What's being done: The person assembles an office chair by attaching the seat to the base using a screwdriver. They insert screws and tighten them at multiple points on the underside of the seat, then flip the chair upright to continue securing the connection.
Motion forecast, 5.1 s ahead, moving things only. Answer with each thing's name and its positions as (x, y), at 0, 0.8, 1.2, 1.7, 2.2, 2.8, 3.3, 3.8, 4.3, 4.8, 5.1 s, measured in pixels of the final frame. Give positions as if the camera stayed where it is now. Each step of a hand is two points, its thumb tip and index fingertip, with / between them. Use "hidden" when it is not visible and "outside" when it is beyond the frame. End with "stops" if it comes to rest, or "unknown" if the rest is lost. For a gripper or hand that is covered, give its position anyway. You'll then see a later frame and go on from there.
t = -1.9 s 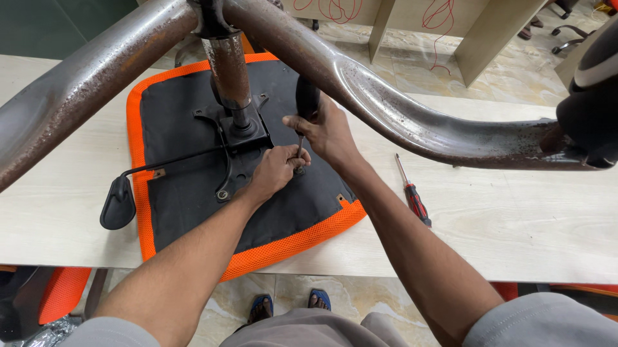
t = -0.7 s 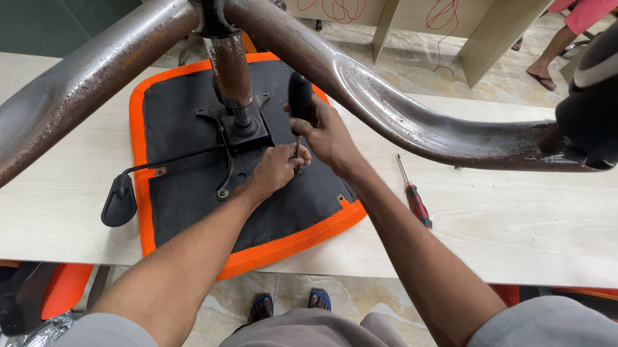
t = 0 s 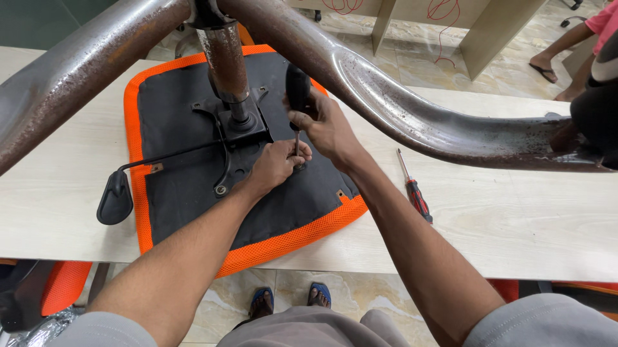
right hand: (284, 113)/(288, 98) (288, 117)/(285, 98) (283, 119)/(291, 99) (288, 125)/(294, 113) (288, 120)/(299, 109) (286, 120)/(300, 109) (288, 119)/(298, 100) (291, 116)/(296, 102) (288, 120)/(301, 108) (289, 118)/(291, 102) (287, 116)/(284, 101)

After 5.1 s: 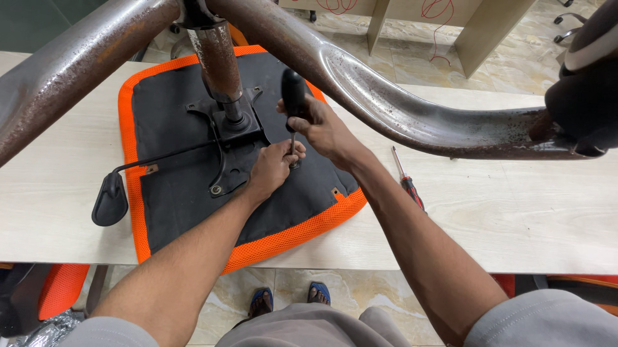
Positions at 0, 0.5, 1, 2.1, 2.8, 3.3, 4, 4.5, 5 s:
right hand: (284, 119)/(281, 105) (287, 116)/(286, 102) (284, 124)/(299, 112) (283, 119)/(296, 100) (286, 113)/(286, 95) (281, 110)/(296, 90) (286, 117)/(288, 94) (280, 117)/(287, 96) (280, 114)/(297, 91)

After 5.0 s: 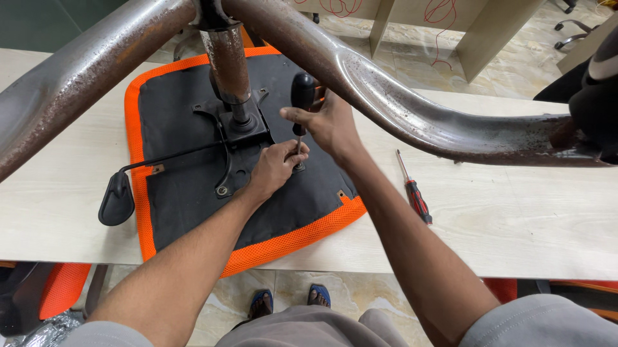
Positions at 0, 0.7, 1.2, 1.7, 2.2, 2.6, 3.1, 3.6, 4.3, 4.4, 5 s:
black-handled screwdriver: (302, 103) (299, 102) (293, 105) (286, 111) (293, 106) (284, 104) (282, 104) (294, 105) (288, 107) (290, 106) (318, 117)
left hand: (305, 155)/(306, 153) (303, 152)/(304, 150) (302, 145)/(305, 147) (303, 149)/(301, 147) (299, 160)/(299, 157) (299, 162)/(300, 160) (299, 163)/(298, 162) (301, 167)/(299, 161) (301, 166)/(298, 163) (301, 167)/(299, 164) (302, 166)/(298, 157)
right hand: (283, 114)/(300, 91) (278, 96)/(291, 72) (274, 96)/(284, 74) (277, 102)/(271, 78) (282, 100)/(290, 84) (275, 103)/(275, 85) (278, 113)/(272, 89) (283, 111)/(288, 85) (276, 109)/(277, 92) (276, 107)/(280, 86) (312, 107)/(314, 95)

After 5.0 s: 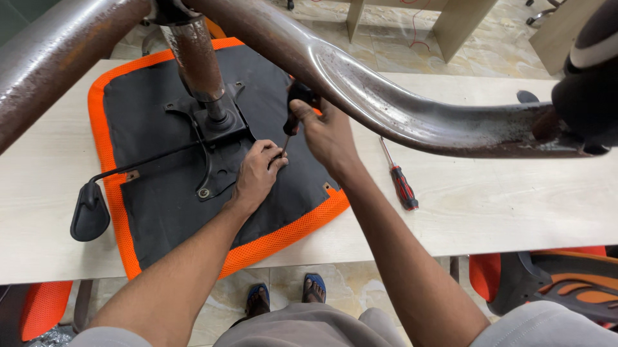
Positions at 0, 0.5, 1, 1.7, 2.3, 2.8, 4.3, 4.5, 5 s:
black-handled screwdriver: (295, 112) (340, 128) (371, 159) (364, 169) (368, 191) stops
orange chair seat with metal base: (220, 155) (220, 155) (220, 155) (236, 157) (223, 165) (217, 168) (182, 188) (190, 175) (186, 176)
left hand: (287, 161)/(283, 152) (286, 159)/(285, 153) (279, 158)/(281, 153) (233, 165)/(232, 162) (170, 208)/(142, 201) (164, 192)/(142, 208) (55, 221)/(46, 225) (60, 193)/(37, 190) (86, 182)/(69, 184)
right hand: (291, 100)/(292, 87) (363, 111)/(360, 109) (391, 168)/(383, 164) (364, 183)/(382, 177) (284, 210)/(310, 217) (259, 221)/(298, 222) (289, 206)/(301, 208) (296, 219)/(318, 224) (296, 248)/(332, 252)

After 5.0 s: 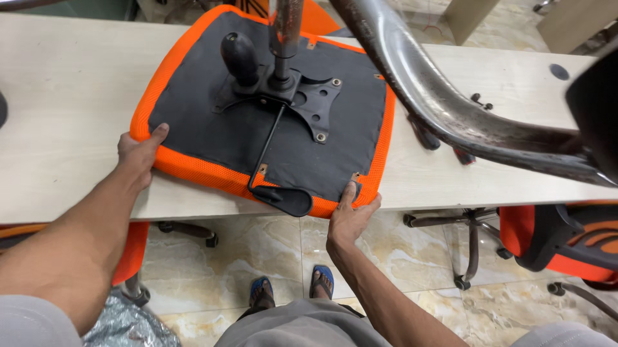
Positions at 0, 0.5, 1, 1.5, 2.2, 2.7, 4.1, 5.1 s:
orange chair seat with metal base: (271, 111) (247, 103) (250, 100) (247, 97) (262, 106) (241, 100) (267, 115) (269, 119)
left hand: (168, 126)/(148, 131) (155, 162)/(126, 179) (197, 170)/(177, 178) (183, 162)/(164, 184) (241, 159)/(224, 168) (172, 128)/(162, 136) (235, 150)/(221, 132) (239, 156)/(232, 138)
right hand: (351, 186)/(379, 194) (355, 136)/(374, 140) (342, 122)/(336, 128) (272, 162)/(284, 162) (304, 158)/(337, 159) (293, 177)/(326, 179) (307, 149)/(311, 132) (302, 147)/(312, 134)

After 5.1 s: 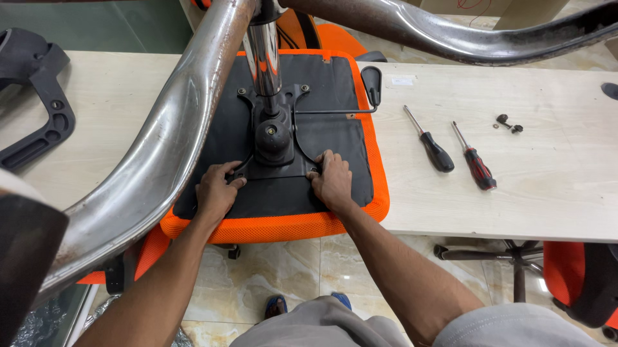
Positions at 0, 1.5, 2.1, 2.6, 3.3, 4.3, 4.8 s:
small dark bolt: (517, 128) (517, 128) (517, 128) (517, 128) (526, 130) (335, 181) (327, 154)
left hand: (245, 181)/(239, 164) (267, 179)/(262, 174) (335, 188)/(332, 187) (390, 179)/(386, 181) (379, 180)/(375, 178) (327, 179)/(327, 176) (318, 156)/(320, 156)
right hand: (307, 174)/(318, 161) (318, 152)/(320, 151) (388, 146)/(377, 147) (439, 129)/(432, 130) (509, 135)/(511, 138) (333, 183)/(333, 172) (321, 159)/(320, 156)

